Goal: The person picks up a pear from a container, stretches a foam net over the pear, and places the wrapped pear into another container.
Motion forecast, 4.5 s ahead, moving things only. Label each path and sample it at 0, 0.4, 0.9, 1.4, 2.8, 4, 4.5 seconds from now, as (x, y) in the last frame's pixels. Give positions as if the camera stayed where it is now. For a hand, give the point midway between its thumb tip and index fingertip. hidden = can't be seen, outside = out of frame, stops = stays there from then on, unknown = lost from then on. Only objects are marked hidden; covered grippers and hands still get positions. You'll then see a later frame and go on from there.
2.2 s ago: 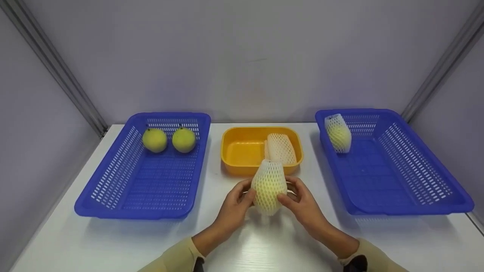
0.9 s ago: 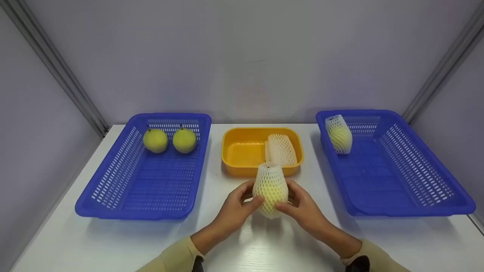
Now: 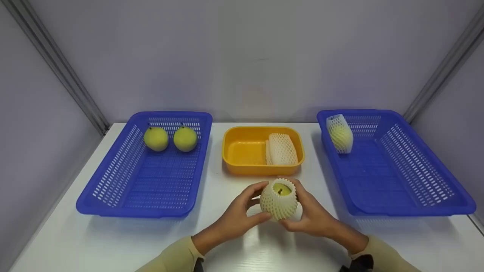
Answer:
yellow pear in white foam net: (278, 200) (292, 187) (326, 150) (362, 93) (366, 136) stops
left hand: (272, 195) (271, 176) (314, 187) (351, 197) (353, 200) (347, 195) (311, 143)
right hand: (278, 198) (292, 183) (329, 145) (360, 94) (372, 134) (385, 121) (384, 95)

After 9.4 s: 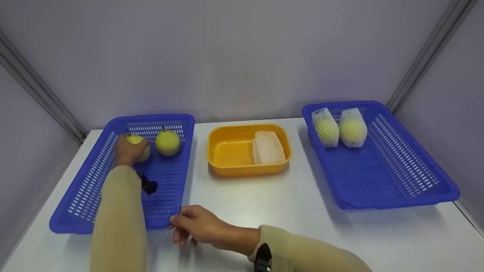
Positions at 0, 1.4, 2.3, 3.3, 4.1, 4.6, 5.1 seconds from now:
yellow pear: (137, 147) (141, 134) (194, 194) (216, 201) (248, 213) (253, 208) (255, 198)
left hand: (140, 138) (148, 121) (201, 178) (218, 190) (245, 209) (250, 205) (250, 193)
right hand: (173, 223) (206, 193) (226, 167) (224, 189) (253, 205) (257, 202) (258, 194)

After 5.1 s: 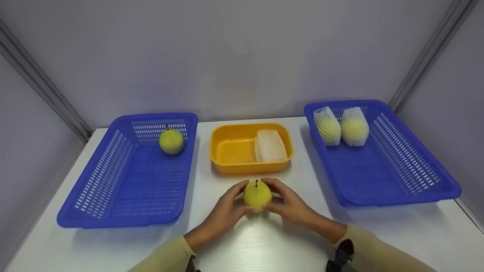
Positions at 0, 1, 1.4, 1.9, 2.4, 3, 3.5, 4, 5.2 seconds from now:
white foam net sleeve: (271, 146) (271, 146) (271, 146) (271, 146) (271, 146) (268, 145) (268, 143) (266, 136) (240, 178)
left hand: (252, 191) (231, 170) (231, 168) (231, 166) (231, 167) (231, 167) (232, 167) (231, 167) (244, 180)
right hand: (261, 191) (267, 187) (269, 174) (276, 142) (277, 141) (279, 148) (276, 142) (275, 138) (259, 173)

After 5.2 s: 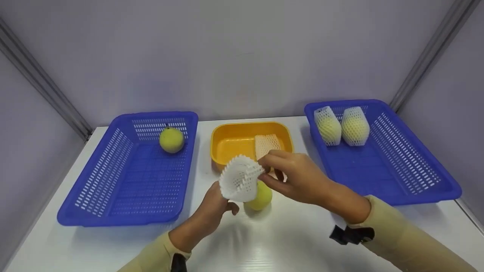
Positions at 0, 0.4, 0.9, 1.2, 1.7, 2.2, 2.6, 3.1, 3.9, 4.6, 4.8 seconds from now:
white foam net sleeve: (240, 178) (253, 190) (256, 191) (236, 191) (252, 174) (257, 177) (258, 181) (258, 183) (256, 184) (257, 186) (257, 188)
right hand: (260, 173) (260, 172) (253, 177) (258, 180) (268, 171) (268, 171) (269, 176) (272, 180) (266, 182) (261, 190) (262, 191)

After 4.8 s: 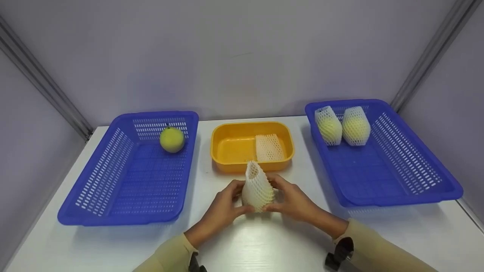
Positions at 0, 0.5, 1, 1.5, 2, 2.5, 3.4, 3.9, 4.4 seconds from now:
yellow pear: (258, 195) (259, 195) (258, 196) (258, 194) (257, 185) (257, 179) stops
white foam net sleeve: (257, 188) (258, 188) (258, 194) (258, 194) (257, 185) (257, 179) (256, 179) (257, 179) (257, 175)
left hand: (253, 193) (254, 185) (256, 190) (256, 193) (254, 181) (253, 174) (246, 173) stops
right hand: (262, 191) (262, 186) (261, 190) (261, 192) (262, 182) (263, 176) (265, 178) (265, 175) (268, 173)

